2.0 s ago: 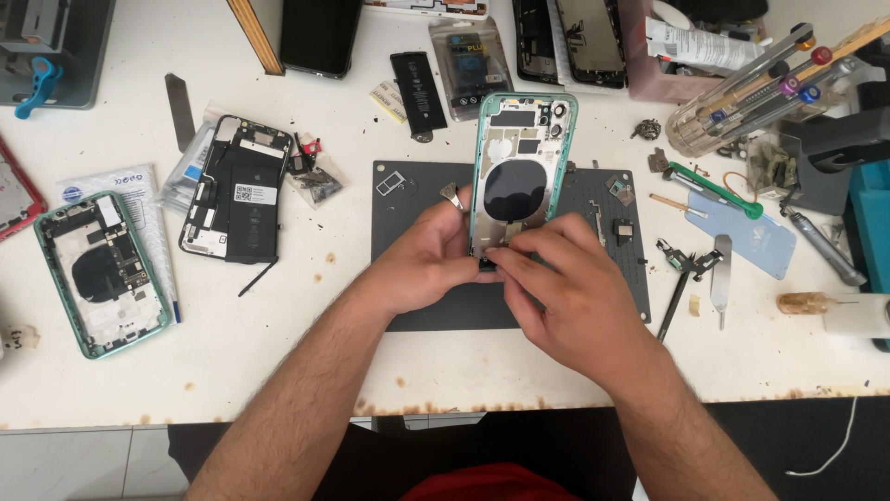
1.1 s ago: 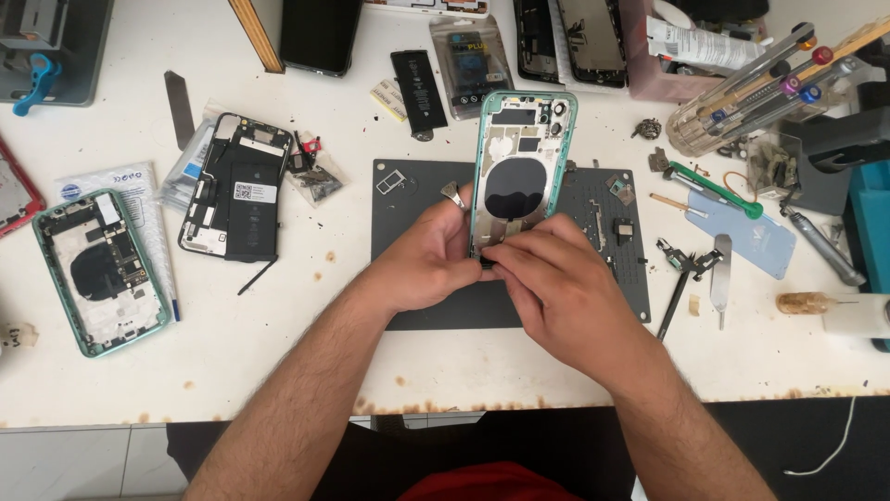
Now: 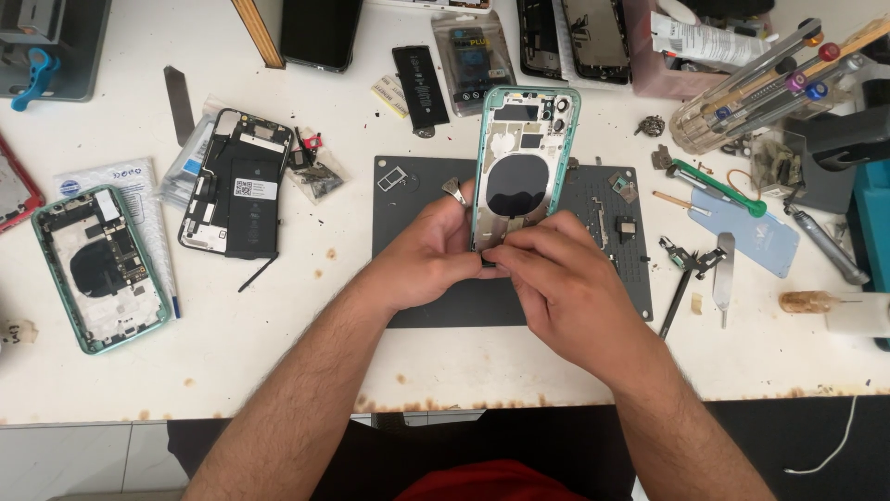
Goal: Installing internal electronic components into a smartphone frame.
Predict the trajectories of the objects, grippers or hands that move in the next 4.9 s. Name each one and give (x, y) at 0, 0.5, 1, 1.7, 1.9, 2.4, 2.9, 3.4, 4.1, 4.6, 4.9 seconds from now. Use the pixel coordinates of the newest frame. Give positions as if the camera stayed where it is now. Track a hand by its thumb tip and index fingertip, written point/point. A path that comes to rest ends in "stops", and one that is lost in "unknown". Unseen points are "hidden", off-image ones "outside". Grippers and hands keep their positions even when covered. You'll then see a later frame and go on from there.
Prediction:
left hand: (480, 265)/(531, 182) (480, 264)/(528, 185) (479, 263)/(525, 187) (473, 256)/(511, 176) (470, 256)/(504, 173) (466, 256)/(506, 169) (470, 256)/(510, 178) (468, 258)/(507, 184) (472, 254)/(515, 175) (474, 257)/(521, 181) (474, 257)/(519, 183)
right hand: (508, 260)/(489, 258) (503, 259)/(489, 254) (504, 261)/(492, 259) (532, 258)/(516, 258) (542, 266)/(528, 265) (539, 282)/(524, 278) (501, 269)/(493, 261) (499, 257)/(489, 253) stops

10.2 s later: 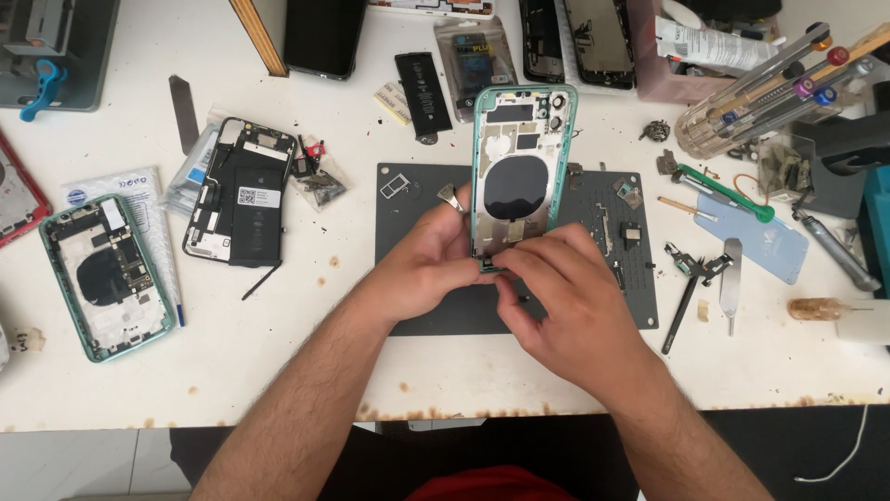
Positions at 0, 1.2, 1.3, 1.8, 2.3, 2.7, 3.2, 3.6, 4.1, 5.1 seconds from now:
teal empty phone housing: (520, 178) (521, 179) (523, 183) (523, 184) (523, 187) (529, 196) (525, 214) (535, 206) stops
left hand: (477, 269)/(516, 194) (493, 245)/(507, 249) (495, 248)/(512, 248) (470, 264)/(512, 207) (471, 263)/(518, 203) (462, 274)/(505, 216) (481, 223)/(526, 205) (483, 213)/(540, 220) (486, 210)/(543, 233) (491, 218)/(540, 226)
right hand: (500, 274)/(493, 265) (494, 269)/(492, 266) (493, 273)/(491, 268) (492, 267)/(493, 272) (512, 254)/(508, 264) (533, 259)/(521, 255) (538, 270)/(529, 269) (521, 284)/(508, 288) (517, 281)/(506, 294) (511, 287)/(496, 284)

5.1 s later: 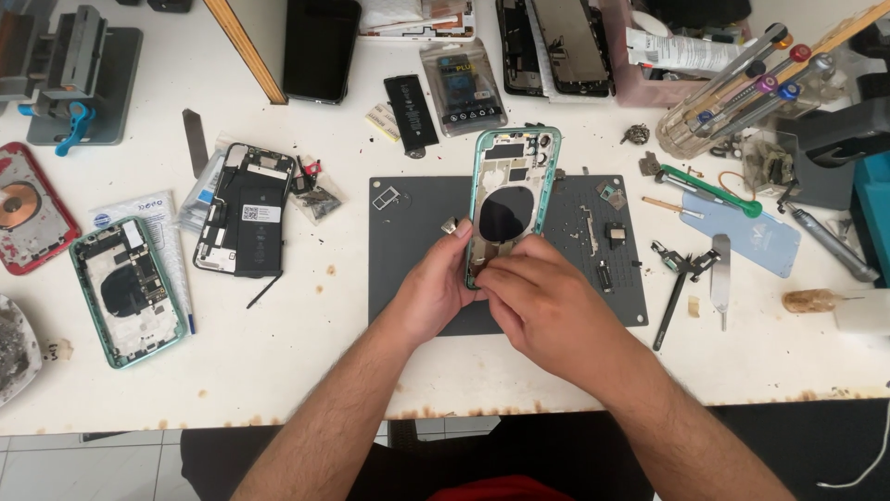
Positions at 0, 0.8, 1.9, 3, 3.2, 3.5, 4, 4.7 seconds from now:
teal empty phone housing: (510, 207) (509, 207) (502, 202) (495, 198) (496, 199) (499, 200) (489, 196) (487, 193)
left hand: (467, 221)/(518, 227) (463, 223)/(510, 220) (456, 214)/(511, 226) (470, 283)/(495, 222) (467, 280)/(493, 225) (467, 282)/(495, 226) (471, 283)/(502, 209) (472, 281)/(493, 211)
right hand: (486, 283)/(472, 281) (490, 284)/(476, 283) (493, 284)/(488, 288) (495, 286)/(490, 280) (495, 287)/(489, 281) (495, 289)/(488, 285) (494, 289)/(484, 283) (520, 279)/(501, 268)

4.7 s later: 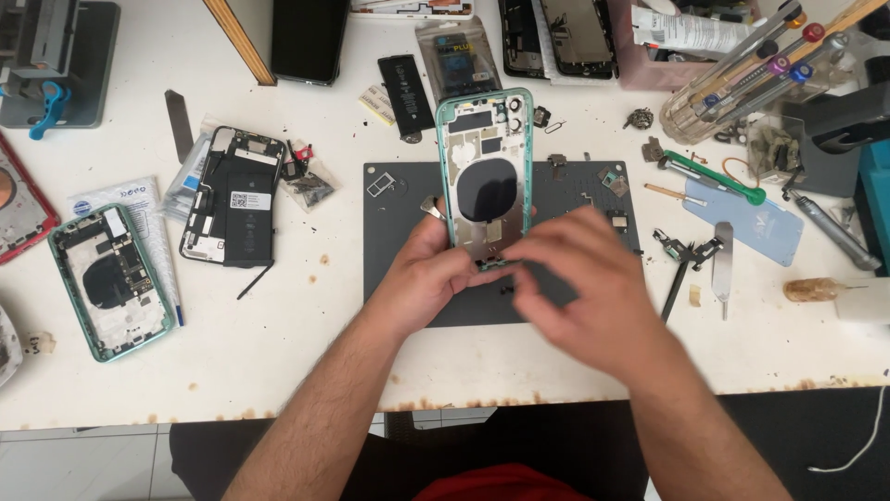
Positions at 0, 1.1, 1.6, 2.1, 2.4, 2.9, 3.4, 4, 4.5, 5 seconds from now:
teal empty phone housing: (487, 181) (473, 181) (479, 188) (493, 190) (490, 191) (498, 194) (502, 195) (510, 200) (497, 191) (494, 193)
black charging port flex cable: (688, 249) (688, 249) (685, 251) (680, 225) (590, 217) (497, 252) (496, 263) (504, 269) (619, 257) (499, 299)
left hand: (471, 272)/(493, 199) (466, 239)/(490, 194) (462, 234)/(492, 194) (466, 227)/(509, 194) (462, 232)/(504, 202) (467, 246)/(496, 214) (470, 261)/(500, 213) (474, 280)/(512, 216) (441, 207)/(517, 201) (418, 218)/(492, 244)
right hand: (521, 270)/(502, 259) (600, 269)/(591, 253) (672, 265)/(686, 242) (667, 240)/(682, 218) (581, 229)/(591, 205) (502, 270)/(506, 242) (508, 281)/(498, 249) (528, 269)/(514, 262) (626, 255)/(619, 252) (511, 303)/(509, 291)

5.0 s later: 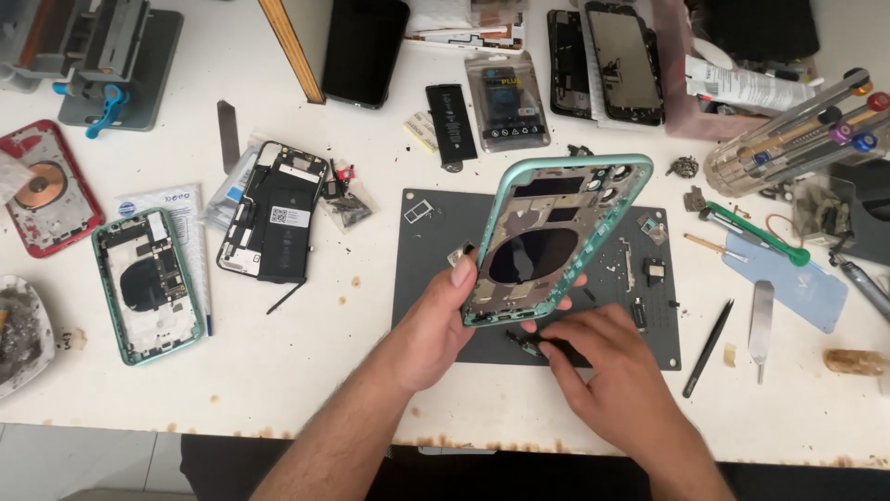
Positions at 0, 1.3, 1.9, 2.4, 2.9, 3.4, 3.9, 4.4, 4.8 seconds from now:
teal empty phone housing: (547, 242) (581, 258) (579, 251) (595, 253) (579, 236) (561, 224) (544, 223) (543, 219) (535, 220)
black charging port flex cable: (535, 345) hidden hidden (564, 346) stops
left hand: (468, 261)/(537, 292) (503, 282)/(573, 264) (506, 278)/(579, 251) (518, 303)/(578, 250) (512, 288)/(560, 227) (504, 277)/(545, 225) (489, 269)/(535, 222) (485, 266)/(532, 219) (480, 262)/(539, 230)
right hand: (544, 347)/(542, 333) (507, 354)/(509, 336) (522, 343)/(525, 328) (523, 326)/(519, 331) (512, 317)/(518, 317) (514, 315)/(514, 312) (507, 308)/(511, 323) (505, 312)/(505, 308) (536, 319)/(541, 312)

